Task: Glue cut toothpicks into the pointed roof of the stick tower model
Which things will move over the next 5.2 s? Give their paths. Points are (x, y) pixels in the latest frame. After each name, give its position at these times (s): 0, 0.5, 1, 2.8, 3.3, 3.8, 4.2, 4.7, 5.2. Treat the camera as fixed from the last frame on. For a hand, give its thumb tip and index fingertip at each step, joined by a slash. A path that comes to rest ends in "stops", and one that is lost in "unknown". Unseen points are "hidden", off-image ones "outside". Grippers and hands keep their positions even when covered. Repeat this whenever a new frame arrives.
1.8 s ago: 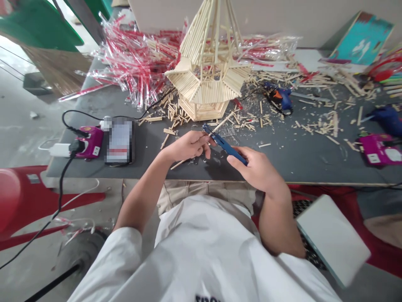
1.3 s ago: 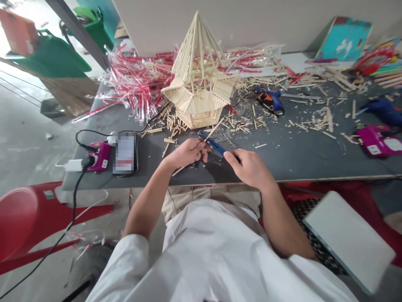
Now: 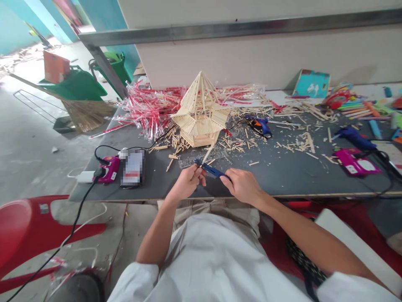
stick tower model: (201, 115) (201, 115) (201, 115) (201, 115) (202, 113) (201, 113) (204, 107) (206, 97) (206, 97)
blue cutting pliers: (213, 171) (228, 165) (236, 161) (237, 169) stops
blue hot glue gun with orange trigger: (261, 127) (261, 127) (261, 127) (270, 113) (266, 112) (238, 103) (232, 90) (263, 62) (264, 53)
long wooden stick: (205, 159) (195, 174) stops
short cut wooden stick: hidden (173, 165) (188, 164) hidden hidden hidden hidden hidden (175, 72)
left hand: (203, 167)/(204, 176) (179, 165)/(181, 169) (188, 165)/(191, 168) (174, 112)/(168, 117) (173, 122)/(175, 116) (173, 122)/(175, 117) (180, 123)/(177, 118) unknown
right hand: (222, 176)/(228, 180) (236, 173)/(240, 178) (241, 172)/(249, 171) (266, 127)/(271, 121) (253, 121)/(258, 123) (227, 112)/(231, 117) (224, 101)/(230, 104) (250, 81)/(261, 76) (252, 74)/(265, 64)

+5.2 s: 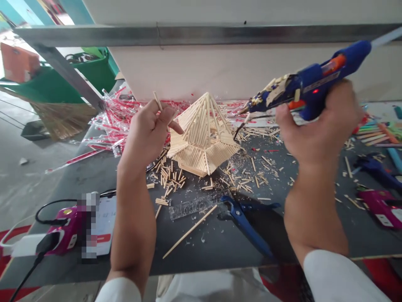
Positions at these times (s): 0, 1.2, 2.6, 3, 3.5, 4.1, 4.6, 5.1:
blue hot glue gun with orange trigger: (309, 86) (268, 103) (268, 106) (268, 103) (272, 99) (276, 94) (278, 92) (280, 88)
short cut wooden stick: (158, 102) (161, 113) (159, 113) (163, 114) (163, 115) (163, 116) stops
left hand: (175, 109)/(174, 120) (177, 121)/(176, 134) (172, 121)/(173, 134) (176, 122)/(175, 134) (174, 123)/(174, 135) (175, 124)/(175, 135) stops
right hand: (278, 108)/(298, 95) (263, 118)/(264, 90) (266, 123)/(266, 101) (268, 124)/(265, 100) (263, 122)/(268, 95) (265, 118)/(274, 88) (265, 117)/(281, 82) (265, 111)/(282, 80)

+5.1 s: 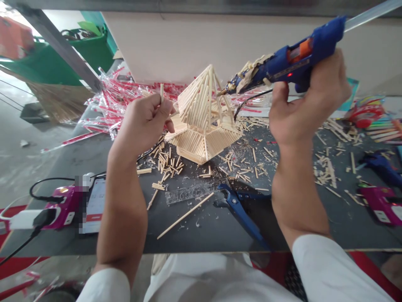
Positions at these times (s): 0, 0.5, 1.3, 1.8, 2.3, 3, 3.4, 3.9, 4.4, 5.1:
blue hot glue gun with orange trigger: (293, 63) (289, 59) (290, 55) (309, 52) (303, 83) (292, 142) hidden hidden hidden hidden
short cut wooden stick: (162, 93) (164, 94) (169, 96) (171, 94) (186, 104) (210, 120) (205, 121) (217, 98) stops
left hand: (175, 103)/(172, 117) (178, 103)/(173, 122) (178, 108)/(176, 125) (181, 109)/(182, 121) (205, 127)/(205, 139) (220, 129)/(220, 139) (213, 131)/(210, 145) (197, 119)/(199, 130) (197, 119)/(198, 131) (197, 120)/(196, 131)
right hand: (273, 92)/(297, 52) (275, 87)/(290, 52) (276, 75)/(287, 43) (279, 72)/(294, 62) unknown

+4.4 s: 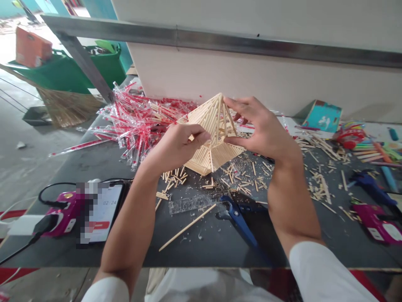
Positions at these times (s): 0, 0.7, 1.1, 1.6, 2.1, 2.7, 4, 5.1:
short cut wooden stick: (224, 119) (224, 118) (223, 119) (225, 124) (226, 126) (228, 125) (226, 127) (225, 128)
left hand: (208, 136)/(207, 145) (208, 136)/(205, 145) (208, 137)/(205, 146) (209, 136)/(205, 148) (211, 136)/(206, 145) (222, 138)/(222, 124) (218, 135)/(215, 115) (216, 135)/(214, 115)
right hand: (224, 143)/(222, 98) (225, 136)/(221, 104) (224, 135)/(220, 105) (224, 141)/(219, 107) (225, 141)/(219, 107) (224, 141)/(221, 106) (226, 139)/(219, 111) (223, 146)/(221, 116)

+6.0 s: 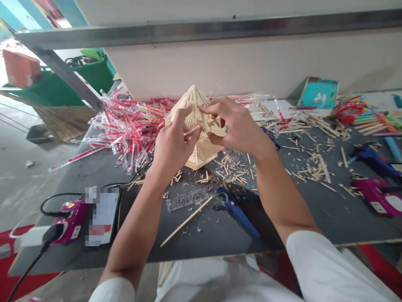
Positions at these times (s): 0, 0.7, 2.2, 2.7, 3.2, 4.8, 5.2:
short cut wooden stick: (204, 121) (204, 121) hidden hidden (197, 116) (197, 116) hidden
short cut wooden stick: (192, 131) (191, 131) (190, 131) (192, 132) (198, 115) stops
left hand: (197, 130)/(193, 109) (196, 130)/(193, 109) (199, 122)/(190, 122) (197, 126)/(192, 123) (186, 119)/(185, 117) unknown
right hand: (211, 133)/(198, 111) (212, 133)/(198, 112) (193, 158)/(183, 113) (193, 158)/(182, 116) (198, 140)/(193, 93) (202, 145)/(197, 96) (200, 138)/(196, 101)

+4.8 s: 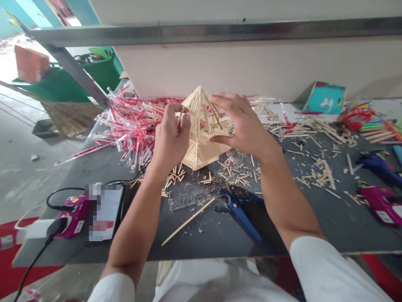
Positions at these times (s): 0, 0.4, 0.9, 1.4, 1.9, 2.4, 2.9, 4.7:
right hand: (209, 145)/(205, 97) (207, 139)/(204, 101) (207, 139)/(204, 104) (206, 138)/(205, 104) (206, 138)/(204, 104) (207, 139)/(204, 103) (208, 141)/(205, 105) (232, 117)/(227, 119)

